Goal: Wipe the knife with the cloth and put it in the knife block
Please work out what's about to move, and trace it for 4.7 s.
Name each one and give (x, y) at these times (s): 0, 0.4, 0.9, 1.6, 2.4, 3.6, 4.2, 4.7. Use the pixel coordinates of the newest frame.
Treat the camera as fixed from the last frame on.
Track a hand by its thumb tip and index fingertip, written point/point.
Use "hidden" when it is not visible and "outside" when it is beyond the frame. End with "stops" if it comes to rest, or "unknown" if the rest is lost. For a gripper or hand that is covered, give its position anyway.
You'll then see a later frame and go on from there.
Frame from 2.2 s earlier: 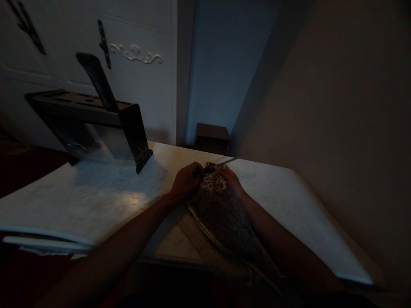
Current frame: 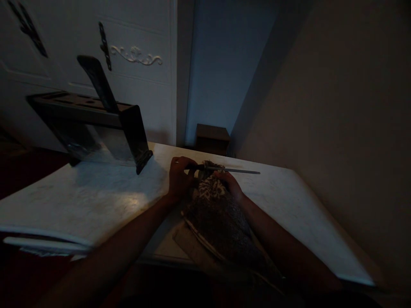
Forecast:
thin black-handled knife (honing steel): (222, 169) (231, 173) (219, 158) (227, 161) (221, 164) (241, 160) (241, 152) (247, 150)
left hand: (193, 168)/(196, 167) (199, 172)/(200, 168) (201, 168)/(201, 167) (207, 170)/(205, 175) (199, 171)/(198, 167) (213, 174)/(211, 166) (216, 178)/(214, 173) (203, 172)/(204, 170)
right hand: (213, 173)/(211, 173) (216, 173)/(211, 167) (218, 172)/(214, 166) (222, 166)/(209, 164) (217, 171)/(207, 169) unknown

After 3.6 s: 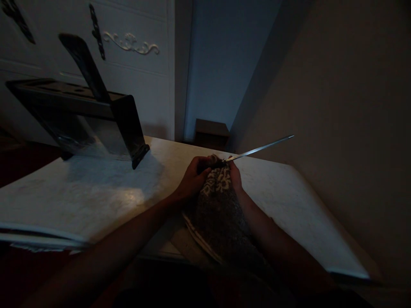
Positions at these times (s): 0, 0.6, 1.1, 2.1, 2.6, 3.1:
thin black-handled knife (honing steel): (241, 155) (241, 146) (247, 144) (243, 147) (228, 140) (239, 161)
patterned brown cloth: hidden (218, 225) (221, 220) (217, 232) (220, 223) (229, 212)
left hand: (211, 169)/(209, 161) (214, 173)/(212, 169) (201, 167)/(202, 165) (216, 184)/(217, 163) (207, 168)/(208, 165) (212, 174)/(211, 173)

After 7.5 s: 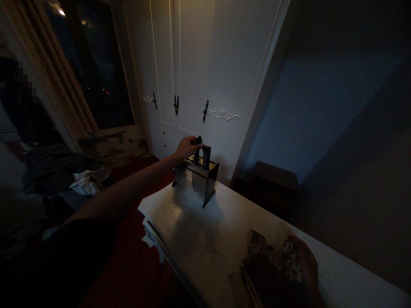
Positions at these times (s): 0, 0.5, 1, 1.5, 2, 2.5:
patterned brown cloth: (273, 272) (271, 292) (277, 301) (281, 304) outside outside
left hand: (203, 145)/(200, 145) (198, 152)/(192, 142) (244, 251)/(247, 243) (245, 265)/(246, 261) (244, 269)/(245, 268) (186, 204)/(187, 201)
right hand: (293, 238)/(288, 237) (292, 236)/(287, 236) (298, 242)/(304, 236) (267, 292)/(273, 253) outside (296, 288)/(299, 255)

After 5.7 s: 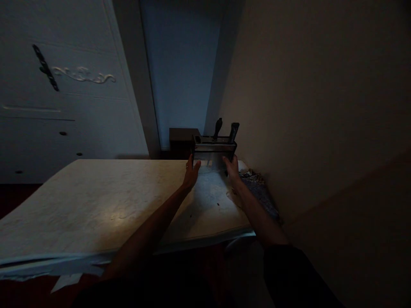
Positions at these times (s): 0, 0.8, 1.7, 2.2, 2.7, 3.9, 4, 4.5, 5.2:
thin black-handled knife (honing steel): (218, 130) (239, 130) stops
black and steel knife block: (214, 154) (230, 155) stops
left hand: (199, 160)/(192, 154) (216, 170)/(207, 159) (162, 177)/(166, 176) (163, 178)/(167, 178) (161, 176)/(163, 175) stops
right hand: (224, 156)/(227, 153) (240, 164)/(247, 157) (170, 177)/(167, 177) (169, 179)/(165, 179) (168, 182)/(163, 181) stops

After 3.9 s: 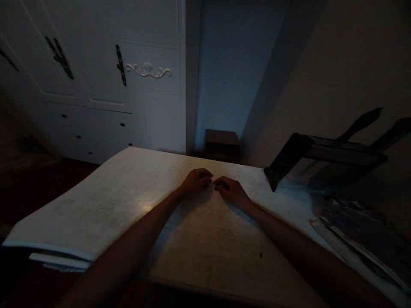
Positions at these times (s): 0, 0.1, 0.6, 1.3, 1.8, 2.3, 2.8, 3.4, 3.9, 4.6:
right hand: (218, 187)/(213, 185) (219, 187)/(213, 186) (218, 187)/(212, 185) (218, 186)/(212, 185) (218, 186)/(212, 185) (218, 186)/(212, 186) (219, 187)/(213, 186) (218, 187)/(212, 185) (218, 186)/(212, 184) (247, 181)/(241, 177)

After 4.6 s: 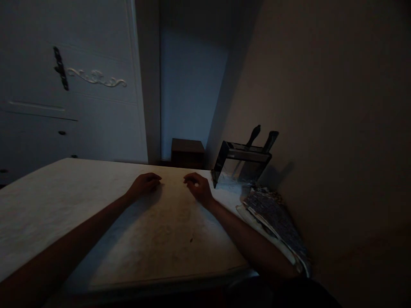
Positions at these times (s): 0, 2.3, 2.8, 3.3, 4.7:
thin black-handled knife (honing steel): (254, 136) (127, 108) (38, 107) (43, 110) hidden
patterned brown cloth: (273, 221) (273, 221) (273, 221) (273, 221) (262, 220)
black and steel knife block: (241, 165) (127, 156) (52, 162) (62, 163) (87, 159)
right hand: (188, 183)/(183, 180) (149, 155)/(154, 146) (69, 165)/(90, 143) unknown

